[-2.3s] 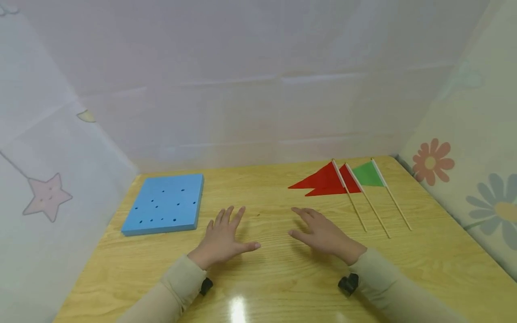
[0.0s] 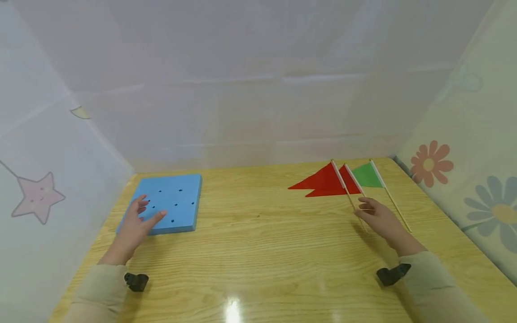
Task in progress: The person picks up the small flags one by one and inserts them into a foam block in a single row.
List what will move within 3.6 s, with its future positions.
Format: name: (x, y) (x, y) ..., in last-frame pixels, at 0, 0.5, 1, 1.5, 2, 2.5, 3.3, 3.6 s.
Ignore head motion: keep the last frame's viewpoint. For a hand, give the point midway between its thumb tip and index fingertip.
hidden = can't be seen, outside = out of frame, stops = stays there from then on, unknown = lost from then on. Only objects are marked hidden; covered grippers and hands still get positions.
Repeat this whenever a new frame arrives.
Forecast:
blue foam block with holes: (163, 204) (163, 204) (163, 204) (163, 204) (162, 203) (163, 204) (177, 204) (185, 203)
left hand: (159, 203) (133, 206) (122, 208) (127, 213) (132, 220) (137, 218) (155, 221) (163, 221)
right hand: (363, 206) (365, 210) (369, 210) (367, 213) stops

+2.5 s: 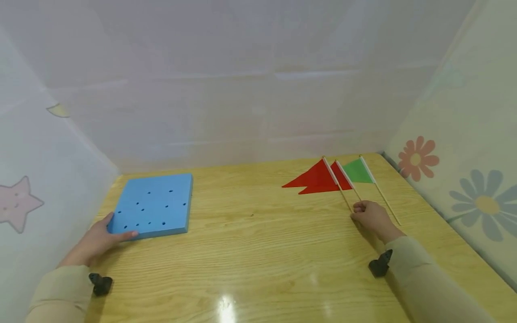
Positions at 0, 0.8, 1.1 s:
blue foam block with holes: (153, 206) (168, 206) (177, 205)
left hand: (125, 222) (144, 224) (154, 224)

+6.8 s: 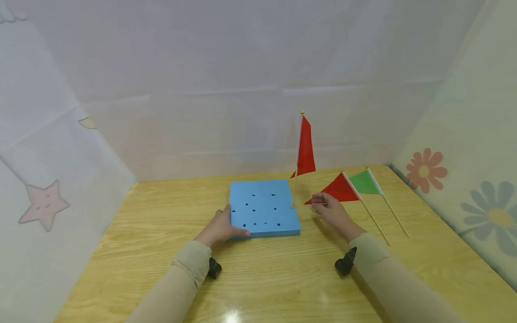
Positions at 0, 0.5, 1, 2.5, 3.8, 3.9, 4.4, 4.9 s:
small red flag: (342, 190) (342, 190) (342, 190) (342, 190) (344, 188) (345, 187) (352, 176) (362, 156)
right hand: (318, 201) (337, 200) (358, 200) (385, 218) (386, 225) (386, 224) (382, 217) (368, 206)

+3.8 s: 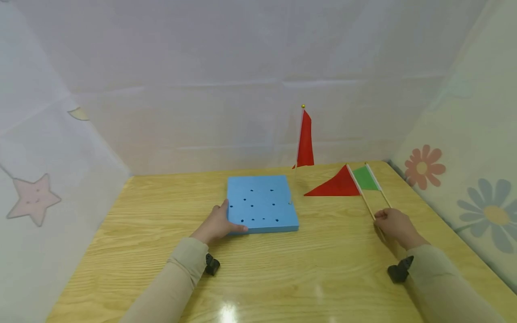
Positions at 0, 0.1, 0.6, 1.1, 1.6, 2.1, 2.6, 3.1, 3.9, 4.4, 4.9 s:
small red flag: (343, 185) (345, 184) (352, 172) (363, 153) (353, 140) (338, 136) (316, 131) (296, 135) (273, 143) (267, 146) (266, 150)
right hand: (384, 221) (384, 221) (380, 214) (367, 203) (352, 196) (330, 193) (310, 189) (292, 188) (283, 189) (282, 192) (281, 195)

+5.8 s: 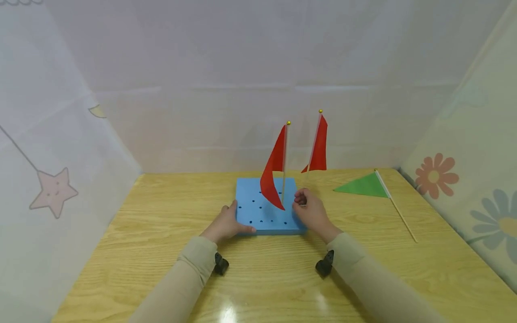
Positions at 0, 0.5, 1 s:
right hand: (300, 201) (323, 201) (347, 201)

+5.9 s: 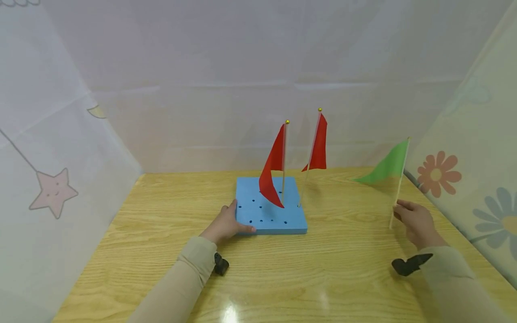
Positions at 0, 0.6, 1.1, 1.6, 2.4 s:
small green flag: (393, 166) (387, 146) (380, 132) (359, 129) (302, 136)
right hand: (403, 204) (382, 194) (371, 188) (352, 185) (310, 187)

